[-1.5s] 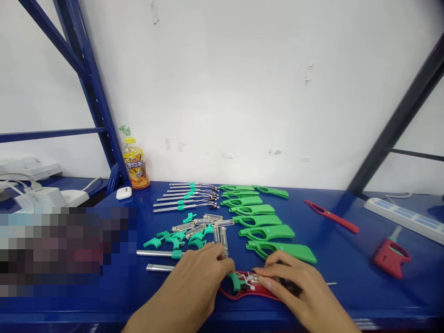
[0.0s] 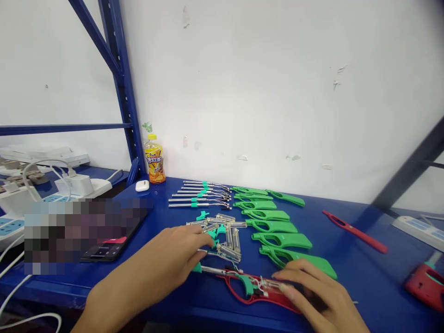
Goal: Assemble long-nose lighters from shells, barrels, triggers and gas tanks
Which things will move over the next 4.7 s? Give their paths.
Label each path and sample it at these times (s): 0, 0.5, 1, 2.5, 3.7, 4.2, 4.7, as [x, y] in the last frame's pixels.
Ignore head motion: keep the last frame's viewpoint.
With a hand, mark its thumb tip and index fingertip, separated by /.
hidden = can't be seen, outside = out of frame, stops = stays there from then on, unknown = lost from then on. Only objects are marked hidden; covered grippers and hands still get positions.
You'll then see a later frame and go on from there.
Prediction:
red lighter shell cover half: [356, 232] [356, 232] [356, 232] [347, 229] [349, 241] hidden hidden
small black-handled screwdriver: [316, 302] [379, 306] [439, 309] [436, 276] hidden hidden hidden
left hand: [200, 250]/[212, 255] [198, 243]/[209, 252] [216, 271]/[218, 248] [210, 266]/[216, 256] [211, 249]/[229, 253] [222, 247]/[231, 258] [225, 250]/[234, 258]

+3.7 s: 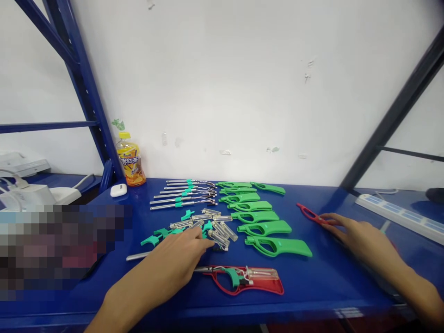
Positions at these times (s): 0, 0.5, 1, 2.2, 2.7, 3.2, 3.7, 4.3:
red lighter shell cover half: [322, 221] hidden hidden [244, 276] [248, 278] [243, 279] [242, 279] [243, 275]
left hand: [197, 249]/[216, 250] [207, 246]/[217, 255] [210, 248]/[220, 254] [205, 268]/[216, 266] [207, 268]/[215, 275] [205, 267]/[212, 278] stops

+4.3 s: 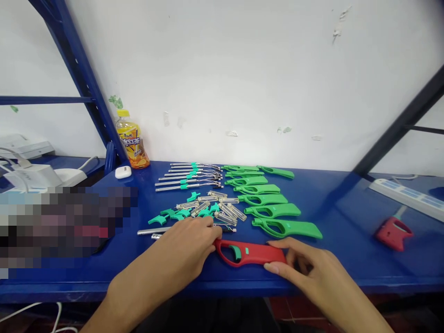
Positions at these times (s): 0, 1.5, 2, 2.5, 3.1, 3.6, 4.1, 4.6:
red long-nose lighter body with metal barrel: [238, 254] hidden hidden [267, 252] [266, 250] [270, 245] [263, 243] [266, 244]
red lighter shell cover half: [251, 253] hidden hidden [280, 253] [280, 250] [282, 244] stops

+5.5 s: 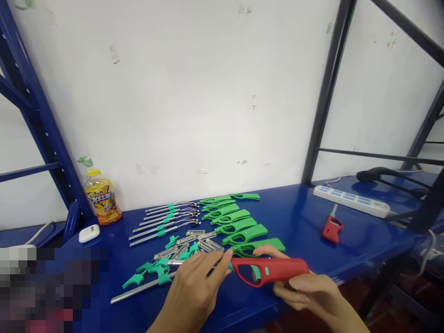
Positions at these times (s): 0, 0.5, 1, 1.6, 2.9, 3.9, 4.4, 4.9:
red long-nose lighter body with metal barrel: [257, 272] [259, 265] [254, 251] [253, 253] [238, 277] [235, 267] [225, 295] [215, 324]
red lighter shell cover half: [269, 271] [273, 266] [266, 273] [264, 274] [253, 294] [253, 296] [256, 314] [259, 331]
left hand: [226, 267]/[235, 252] [213, 258]/[233, 246] [215, 267]/[230, 273] [216, 269]/[230, 279] [245, 289]/[248, 277] [238, 277]/[247, 269] unknown
right hand: [294, 283]/[255, 256] [297, 287]/[278, 268] [257, 314]/[253, 279] [251, 316]/[251, 289] [253, 324]/[236, 268] [250, 324]/[240, 275] unknown

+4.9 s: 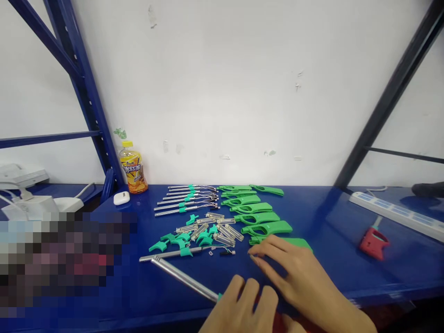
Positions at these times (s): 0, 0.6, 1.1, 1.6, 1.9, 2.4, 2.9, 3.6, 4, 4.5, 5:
red long-nose lighter body with metal barrel: [232, 303] [243, 280] [246, 284] [246, 284] [246, 284] [246, 284] [246, 284] [238, 275] [238, 271] stops
red lighter shell cover half: [279, 324] [261, 286] [264, 290] [264, 290] [264, 290] [264, 290] [264, 290] [251, 276] stops
left hand: [267, 300]/[267, 312] [243, 282]/[246, 275] [243, 287]/[247, 273] [240, 289]/[246, 272] [245, 287]/[248, 272] [242, 292]/[248, 273] [240, 301]/[249, 274] [234, 307]/[245, 259] [222, 299]/[246, 258] [229, 295]/[246, 258] [229, 302]/[245, 259]
right hand: [256, 256]/[248, 258] [223, 229]/[221, 232] [221, 229]/[221, 232] [223, 229]/[224, 234] [227, 230]/[225, 235] [221, 232]/[218, 232] [217, 231]/[219, 232] [264, 236]/[269, 241] [279, 258]/[282, 267] [277, 259]/[278, 270] [277, 261]/[277, 270]

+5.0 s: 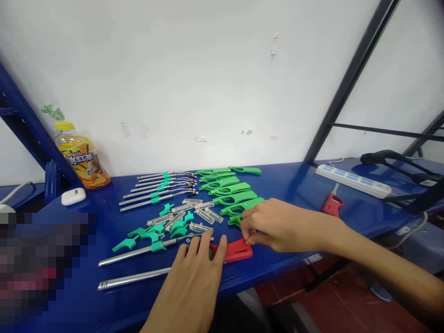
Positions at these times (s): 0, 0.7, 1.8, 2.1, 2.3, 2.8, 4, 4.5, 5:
red long-nose lighter body with metal barrel: [216, 253] [216, 252] [216, 252] [216, 252] [216, 252] [216, 253] [216, 254] [225, 256] [211, 259]
red lighter shell cover half: [230, 254] [232, 253] [231, 253] [231, 254] [231, 253] [231, 254] [232, 255] [238, 257] [224, 261]
small black-handled screwdriver: hidden [260, 222] [251, 221] [249, 235] [249, 232] [250, 233] [252, 238] hidden hidden
left hand: [208, 284]/[224, 241] [202, 280]/[225, 239] [201, 275]/[225, 239] [201, 275]/[225, 240] [201, 278]/[225, 238] [201, 276]/[226, 239] [208, 277]/[226, 240] [219, 251]/[223, 238] [209, 258]/[219, 242]
right hand: [253, 237]/[253, 246] [237, 203]/[261, 229] [229, 187]/[253, 234] [215, 204]/[251, 240] [224, 196]/[257, 241] [225, 205]/[258, 247] [232, 207]/[261, 249] unknown

